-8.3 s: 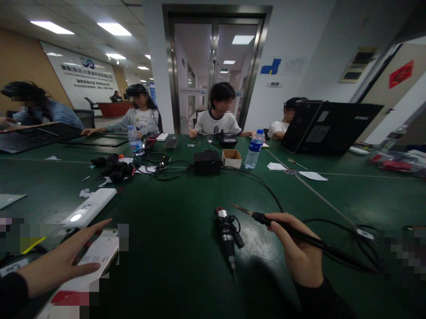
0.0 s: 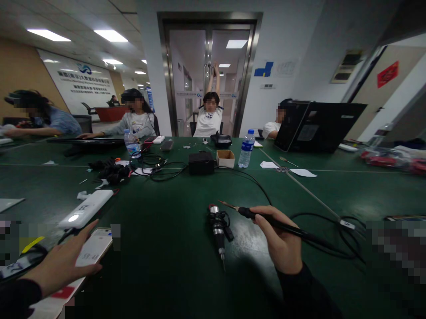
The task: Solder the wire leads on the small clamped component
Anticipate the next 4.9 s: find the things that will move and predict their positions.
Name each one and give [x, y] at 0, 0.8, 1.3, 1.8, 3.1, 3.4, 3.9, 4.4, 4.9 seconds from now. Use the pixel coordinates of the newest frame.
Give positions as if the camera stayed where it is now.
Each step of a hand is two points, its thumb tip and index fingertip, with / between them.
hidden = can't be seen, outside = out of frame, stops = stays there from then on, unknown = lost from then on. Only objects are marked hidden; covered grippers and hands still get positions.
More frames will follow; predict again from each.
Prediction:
black and silver cylindrical tool with component: [218, 231] [218, 231] [218, 231] [218, 231] [215, 210] [217, 210] [179, 196] [147, 184] [137, 189]

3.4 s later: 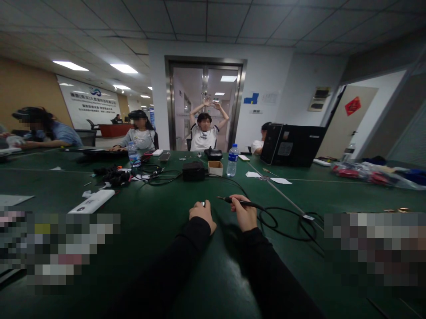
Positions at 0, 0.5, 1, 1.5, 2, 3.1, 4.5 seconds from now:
black and silver cylindrical tool with component: [203, 205] [172, 194] [146, 184] [137, 189] [143, 190] [210, 214] [206, 223]
left hand: [214, 223]/[206, 201] [187, 212]/[185, 191] [152, 195]/[151, 183] [140, 197]/[138, 186] [148, 198]/[143, 185] [219, 226]/[211, 207] [204, 203]/[206, 199]
right hand: [232, 196]/[230, 198] [232, 196]/[230, 198] [231, 196]/[229, 197] [230, 196]/[228, 198] [230, 195]/[228, 197] [234, 195]/[231, 196] [224, 203]/[220, 204]

